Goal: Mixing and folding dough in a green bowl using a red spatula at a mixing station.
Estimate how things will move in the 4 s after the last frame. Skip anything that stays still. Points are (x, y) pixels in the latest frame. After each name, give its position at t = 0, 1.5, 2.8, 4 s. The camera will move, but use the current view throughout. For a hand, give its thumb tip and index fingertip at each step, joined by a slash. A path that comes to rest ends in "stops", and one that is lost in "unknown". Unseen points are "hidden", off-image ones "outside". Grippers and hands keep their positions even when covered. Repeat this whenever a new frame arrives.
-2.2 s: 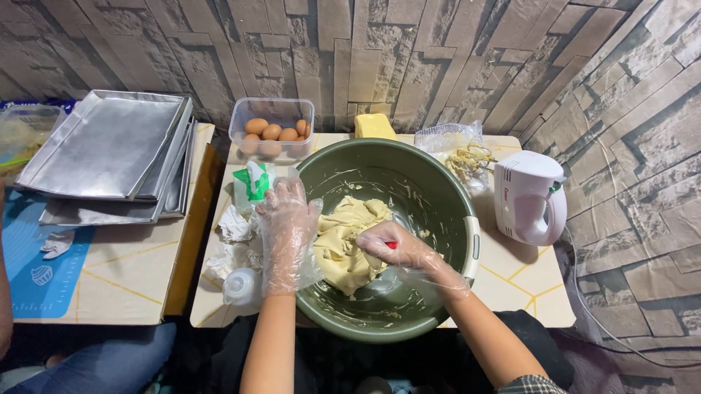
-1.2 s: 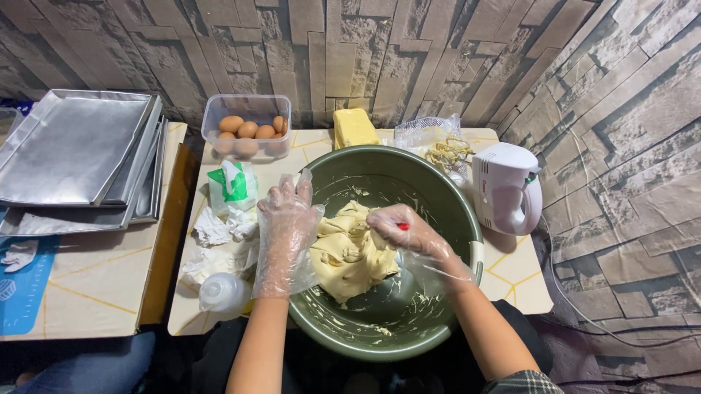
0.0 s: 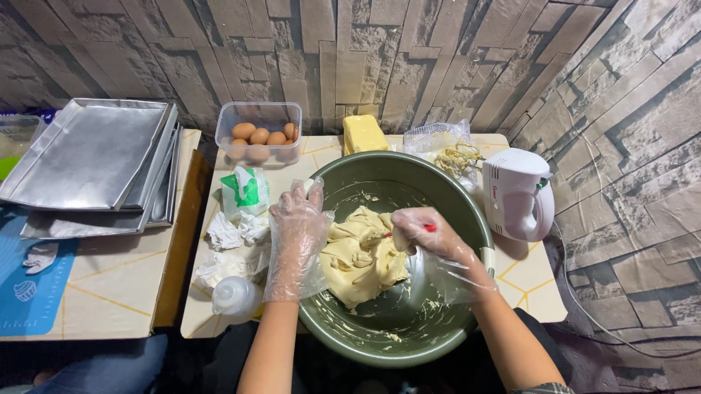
red spatula: (392, 233) (398, 232) (395, 214) (377, 216)
right hand: (394, 218)/(401, 239) (409, 204)/(409, 215) (406, 209)/(398, 230) (394, 231)/(393, 247)

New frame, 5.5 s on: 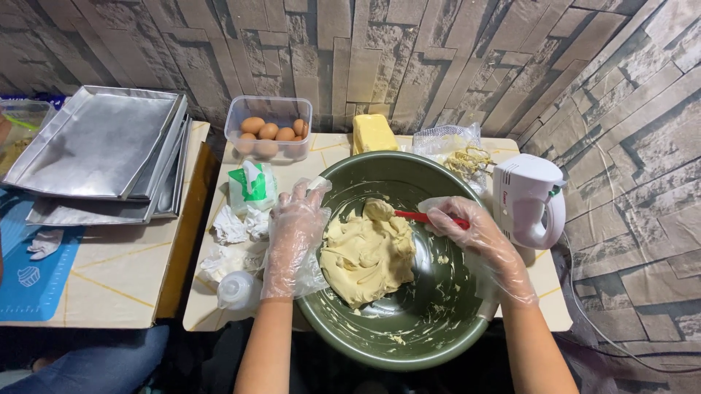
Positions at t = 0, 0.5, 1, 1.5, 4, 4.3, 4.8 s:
red spatula: (411, 216) (402, 217) (385, 248) (407, 222) (414, 243) (404, 258) (405, 262)
right hand: (424, 212)/(421, 214) (427, 231)/(423, 225) (408, 265)/(389, 264) (413, 236)/(404, 232) (465, 270)/(450, 263) (438, 296)/(430, 279) (431, 303)/(428, 285)

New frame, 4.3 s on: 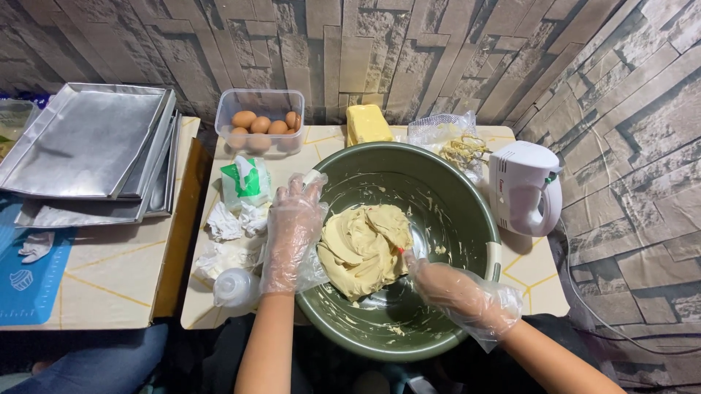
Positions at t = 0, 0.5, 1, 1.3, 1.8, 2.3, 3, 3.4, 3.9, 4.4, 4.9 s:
red spatula: (400, 250) (401, 253) (410, 228) (409, 238) (427, 225) (388, 239) (437, 285) (409, 294) (371, 273) (381, 229) (392, 225)
left hand: (324, 203)/(321, 189) (324, 204)/(320, 189) (324, 204)/(320, 191) (325, 204)/(323, 188) (323, 206)/(322, 188) (324, 205)/(321, 190) (319, 205)/(324, 179) (308, 200)/(323, 180) stops
right hand: (435, 286)/(427, 270) (428, 294)/(425, 275) (452, 249)/(451, 241) (422, 252)/(429, 257) (471, 251)/(460, 243) (429, 266)/(418, 257) (481, 284)/(478, 288) (442, 292)/(447, 297) (414, 280)/(411, 277) (403, 245)/(407, 244) (410, 240)/(408, 233)

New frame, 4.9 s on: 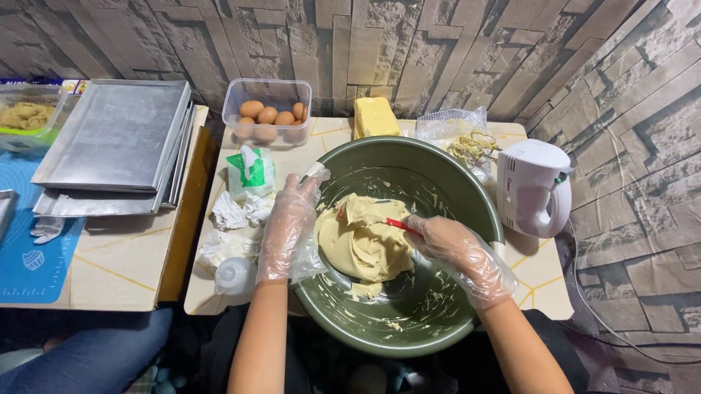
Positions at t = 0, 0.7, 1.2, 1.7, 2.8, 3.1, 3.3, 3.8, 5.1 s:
red spatula: (392, 222) (398, 212) (402, 201) (376, 229) (404, 245) (393, 213) (381, 211) (359, 230) (416, 212)
pale yellow dough: (365, 240) (363, 239) (355, 239) (355, 242) (352, 246) (353, 244) (347, 244) (349, 246) (356, 243)
left hand: (308, 193)/(318, 185) (315, 198)/(322, 177) (309, 198)/(295, 177) (309, 200)/(296, 180) (305, 203)/(293, 180) (304, 202)/(293, 178) (304, 204)/(292, 178) (306, 202)/(291, 178) (312, 200)/(297, 176)
right hand: (410, 238)/(408, 231) (424, 253)/(421, 238) (457, 246)/(434, 223) (403, 249)/(389, 236) (455, 254)/(444, 251) (435, 225)/(432, 226) (432, 227)/(430, 229) (399, 241)/(385, 230) (427, 224)/(429, 219)

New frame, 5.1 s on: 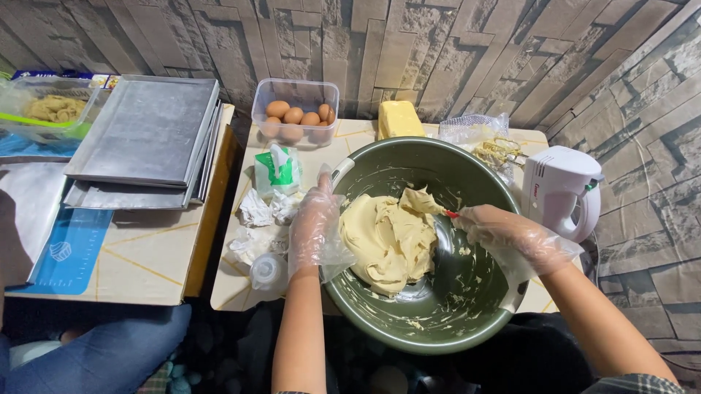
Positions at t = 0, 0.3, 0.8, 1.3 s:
red spatula: (446, 212) (427, 211) (409, 210) (385, 228)
right hand: (458, 224)/(458, 220) (445, 213)/(439, 217) (421, 215)/(416, 222) (415, 222)/(408, 224)

